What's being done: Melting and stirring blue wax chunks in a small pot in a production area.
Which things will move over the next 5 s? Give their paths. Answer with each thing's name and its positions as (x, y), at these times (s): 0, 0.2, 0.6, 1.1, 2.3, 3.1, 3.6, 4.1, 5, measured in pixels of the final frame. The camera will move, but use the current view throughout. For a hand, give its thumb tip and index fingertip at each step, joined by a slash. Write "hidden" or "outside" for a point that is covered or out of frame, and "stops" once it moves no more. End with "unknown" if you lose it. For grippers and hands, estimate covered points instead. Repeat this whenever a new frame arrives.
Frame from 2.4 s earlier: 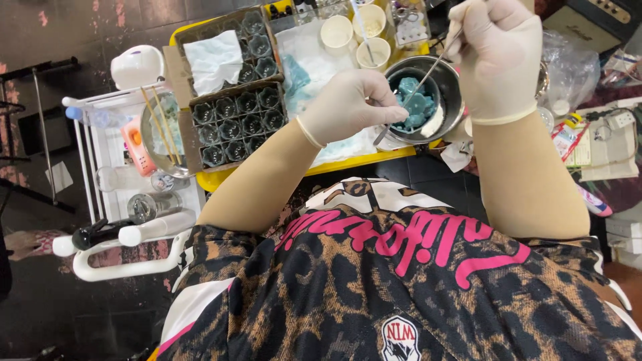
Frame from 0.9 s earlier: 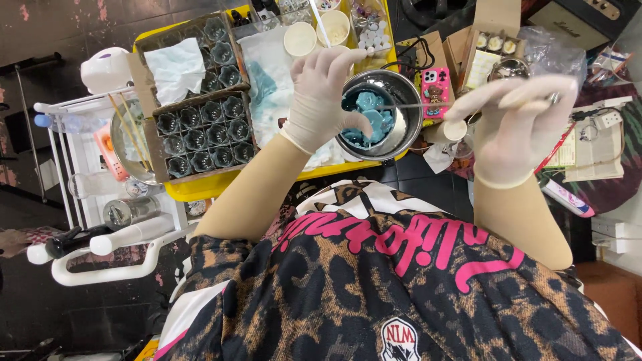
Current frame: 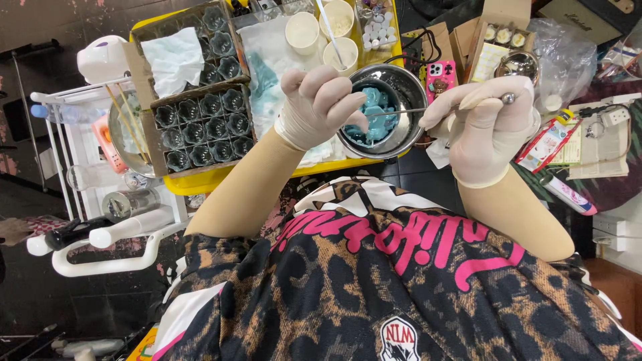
long metal stirring spoon: (426, 109) (426, 110) (430, 110) (459, 100) (439, 109) (457, 96) (464, 86) (443, 95) (376, 74)
left hand: (370, 116)/(361, 94) (369, 113)/(362, 94) (367, 102)/(360, 95) (323, 73)/(362, 97) (357, 88)/(376, 112) (310, 58)/(379, 105) (302, 90)/(368, 111) (305, 106)/(289, 81) (329, 128)/(321, 106)
right hand: (487, 106)/(474, 101) (486, 109)/(473, 103) (493, 109)/(482, 97) (537, 81)/(509, 86) (497, 117)/(481, 105) (522, 87)/(502, 89) (525, 74)/(508, 79) (496, 106)/(479, 99) (370, 58)/(370, 62)

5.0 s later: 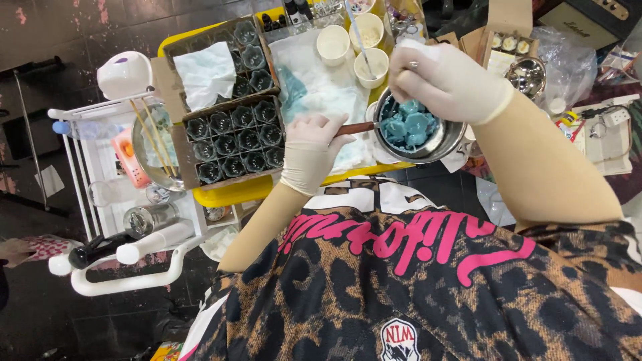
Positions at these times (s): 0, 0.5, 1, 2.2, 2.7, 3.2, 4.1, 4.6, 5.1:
long metal stirring spoon: (406, 88) (394, 75) (463, 68) (436, 58) (445, 95) (397, 148) (450, 149) (434, 156) (444, 150)
small wooden-handled pot of blue wax: (409, 123) (407, 126) (414, 119) (415, 124) (415, 120) (412, 110) (414, 116) stops
right hand: (402, 73)/(400, 77) (386, 59)/(385, 62) (469, 34)/(465, 43) (418, 10)/(417, 22) (437, 81)/(435, 89) (387, 154)/(390, 150) (454, 141)/(451, 145) (437, 165)/(438, 165) (460, 157)/(460, 161)

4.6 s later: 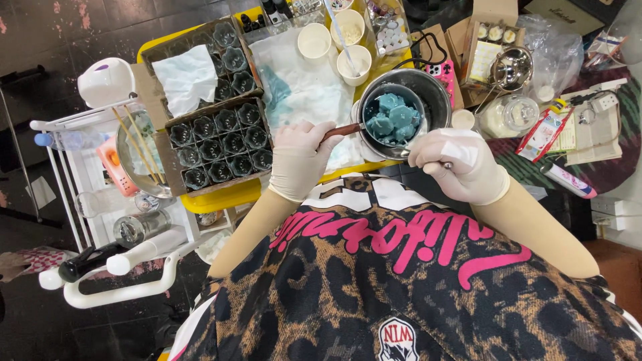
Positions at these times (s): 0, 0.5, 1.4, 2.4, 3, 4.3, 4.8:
long metal stirring spoon: (416, 154) (427, 148) (442, 133) (451, 119) (456, 111) (427, 139) (423, 151)
right hand: (419, 163)/(421, 163) (442, 155)/(443, 158) (450, 134)/(446, 131) (479, 125)/(465, 122) (485, 117)/(471, 117) (419, 143)/(425, 135) (427, 164)/(427, 152)

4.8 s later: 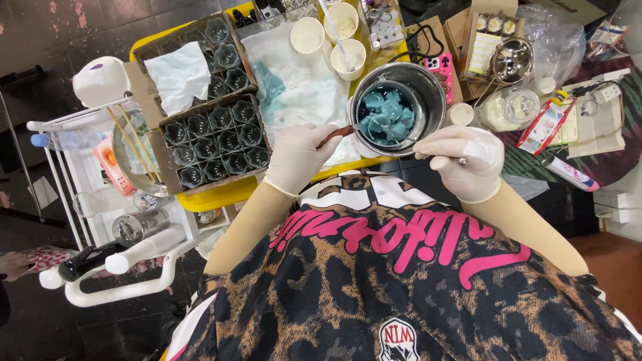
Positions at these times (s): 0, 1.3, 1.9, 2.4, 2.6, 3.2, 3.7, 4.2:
right hand: (426, 162)/(426, 148) (424, 151)/(426, 150) (425, 133)/(423, 138) (414, 149)/(416, 151) (414, 143)/(417, 147) (422, 145)/(424, 147) (430, 139)/(432, 141) (426, 137)/(427, 137)

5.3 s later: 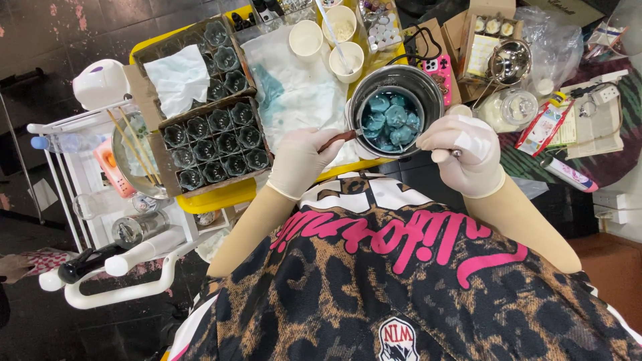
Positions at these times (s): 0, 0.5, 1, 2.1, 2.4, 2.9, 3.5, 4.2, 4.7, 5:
long metal stirring spoon: (423, 149) (431, 116) (435, 112) (446, 123) (441, 126) (447, 127) (445, 129) (429, 134) (447, 130) (427, 141)
right hand: (427, 151)/(428, 146) (439, 120)/(433, 117) (432, 111)/(431, 113) (457, 104)/(447, 111) (458, 107)/(448, 117) (474, 120)/(452, 124) (471, 133)/(447, 126) (440, 139)/(425, 133) (483, 143)/(455, 129) (434, 150)/(424, 144)

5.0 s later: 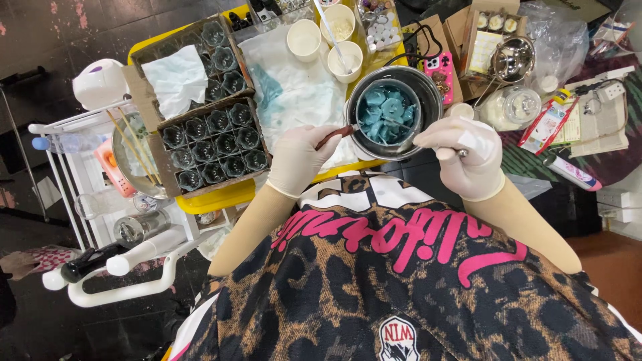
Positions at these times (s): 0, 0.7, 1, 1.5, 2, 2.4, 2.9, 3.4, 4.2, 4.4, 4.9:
long metal stirring spoon: (426, 138) (435, 143) (444, 151) (425, 159) (415, 160) (437, 155) (447, 117) (464, 102) (475, 102) (480, 102) (489, 92)
right hand: (434, 146)/(424, 141) (443, 149)/(437, 147) (465, 159)/(453, 151) (429, 176)/(421, 165) (421, 177)/(418, 170) (447, 172)/(441, 167) (492, 130)/(470, 116) (519, 89)/(512, 80) (520, 88)/(525, 80) (528, 84)/(532, 79) (548, 77)/(548, 70)

